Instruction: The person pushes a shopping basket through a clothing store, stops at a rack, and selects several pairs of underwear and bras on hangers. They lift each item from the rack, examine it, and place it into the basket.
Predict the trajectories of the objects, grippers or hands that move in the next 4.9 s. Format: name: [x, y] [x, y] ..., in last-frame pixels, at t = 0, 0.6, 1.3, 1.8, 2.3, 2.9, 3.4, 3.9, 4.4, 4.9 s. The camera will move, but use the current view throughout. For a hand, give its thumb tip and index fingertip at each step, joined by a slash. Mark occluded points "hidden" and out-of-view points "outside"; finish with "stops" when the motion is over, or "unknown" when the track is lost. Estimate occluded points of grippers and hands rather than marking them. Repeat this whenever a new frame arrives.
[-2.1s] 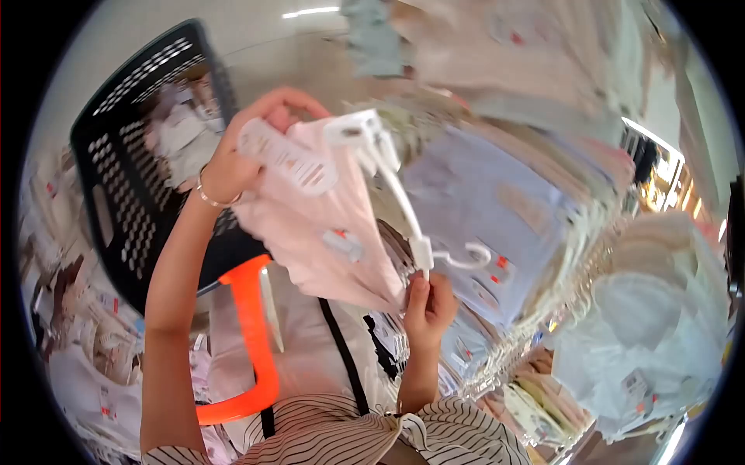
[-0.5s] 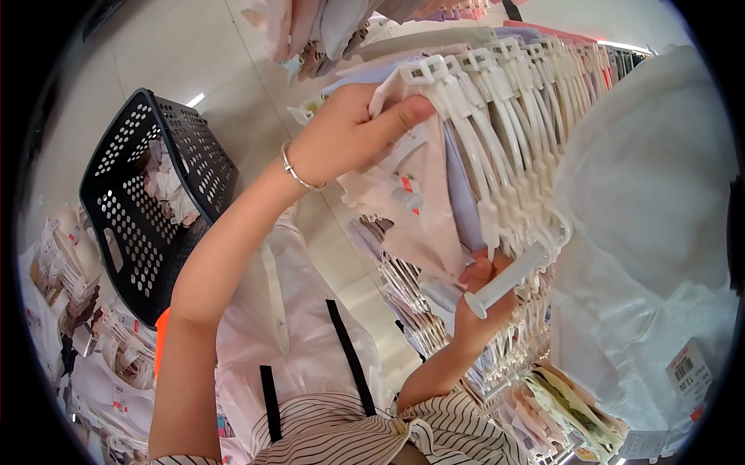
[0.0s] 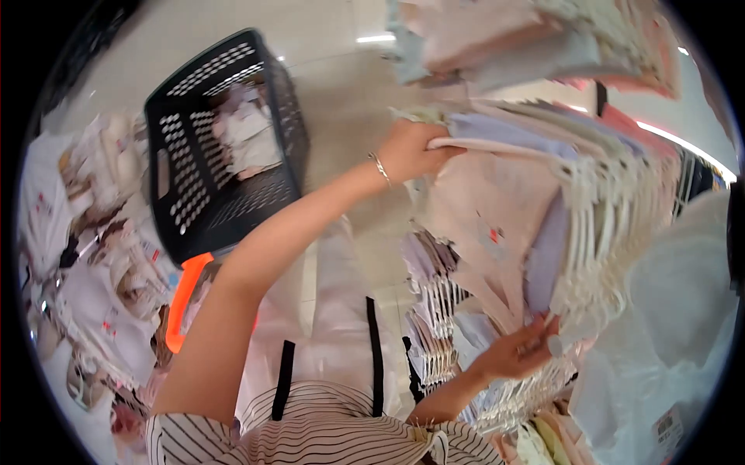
pale pink underwear on hanger: [495, 227] [478, 211] stops
cream white underwear on hanger: [250, 142] [250, 142] [250, 138] [254, 132] [246, 153] [236, 158] [244, 164] [230, 165] [160, 217] [187, 427]
mauve underwear on hanger: [236, 99] [236, 99] [236, 99] [236, 99] [236, 99] [231, 115] [233, 114] [224, 118] [136, 145] [72, 306]
left hand: [454, 152]/[444, 147] [237, 125]/[240, 139] [233, 136]/[227, 128] [242, 151]/[244, 148] [232, 172]/[230, 175] [236, 169]/[229, 165] [237, 160]/[236, 153] [238, 176]/[233, 180] [169, 234]/[157, 232] [171, 408]/[163, 407]
right hand: [541, 323]/[560, 323] [294, 213]/[286, 197] [274, 148]/[284, 139] [258, 157]/[262, 154] [271, 139]/[276, 135] [246, 149]/[255, 142] [244, 135]/[251, 129] [234, 139]/[242, 139] [155, 168]/[163, 168] [142, 408]/[143, 394]

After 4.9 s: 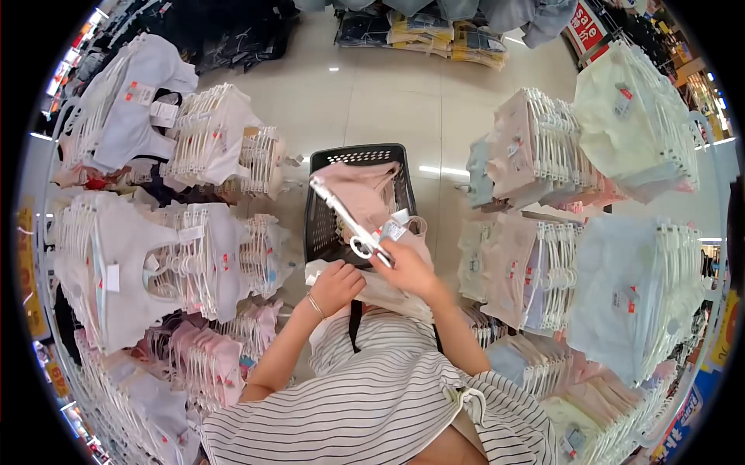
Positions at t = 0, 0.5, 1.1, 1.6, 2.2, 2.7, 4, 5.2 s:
cream white underwear on hanger: [375, 293] [360, 290] [353, 275] [342, 247] [420, 265] [455, 275] [507, 258] [503, 273]
mauve underwear on hanger: [361, 200] [328, 282] [359, 249] [343, 258] [445, 255] [511, 270] hidden hidden
left hand: [359, 286]/[357, 282] [356, 302]/[359, 292] [335, 294]/[346, 283] [351, 260]/[371, 252] [416, 279]/[426, 229] [459, 277]/[459, 257] [426, 283]/[422, 278] [371, 284]/[362, 286]
right hand: [374, 260]/[379, 255] [370, 301]/[375, 284] [372, 247]/[370, 234] [383, 275]/[383, 255] [468, 291]/[464, 285] [509, 301]/[506, 294] [538, 279]/[539, 279] [570, 283]/[572, 282]

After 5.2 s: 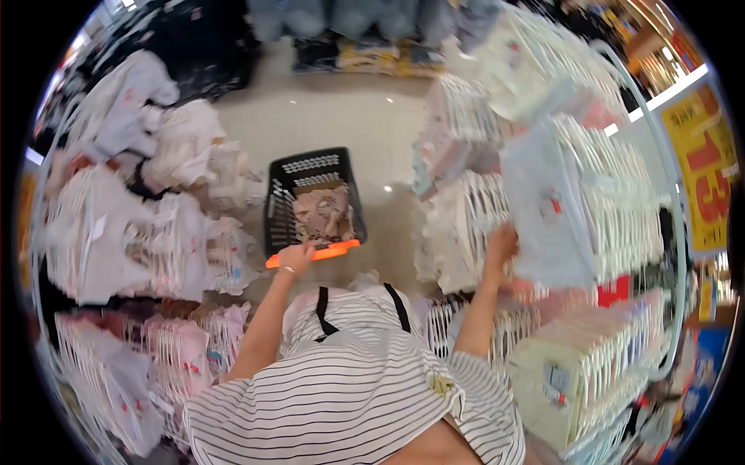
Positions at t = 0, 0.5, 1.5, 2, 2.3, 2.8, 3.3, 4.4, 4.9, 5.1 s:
black shopping basket with orange handle: [314, 203] [294, 240] [315, 330] [311, 347] [323, 343] [334, 341] [342, 334] stops
taupe bra on white hanger: [329, 213] [329, 213] [329, 213] [329, 213] [329, 213] [329, 213] [329, 213] [329, 326] [341, 361] [346, 369]
peach bra: hidden hidden hidden hidden hidden hidden [335, 333] [334, 358] [322, 427] [305, 440]
left hand: [313, 246]/[307, 252] [321, 276]/[317, 282] [351, 354]/[349, 360] [365, 392]/[357, 384] [354, 410]/[352, 400] [395, 421]/[400, 407] [331, 367]/[333, 365] [304, 364]/[304, 362] [329, 443]/[323, 418] [325, 442]/[316, 430]
right hand: [504, 222]/[509, 225] [356, 296]/[356, 272] [372, 357]/[366, 354] [382, 379]/[374, 376] [408, 379]/[401, 376] [430, 341]/[416, 340] [350, 335]/[351, 332] [349, 344]/[352, 343] [350, 444]/[347, 441] outside

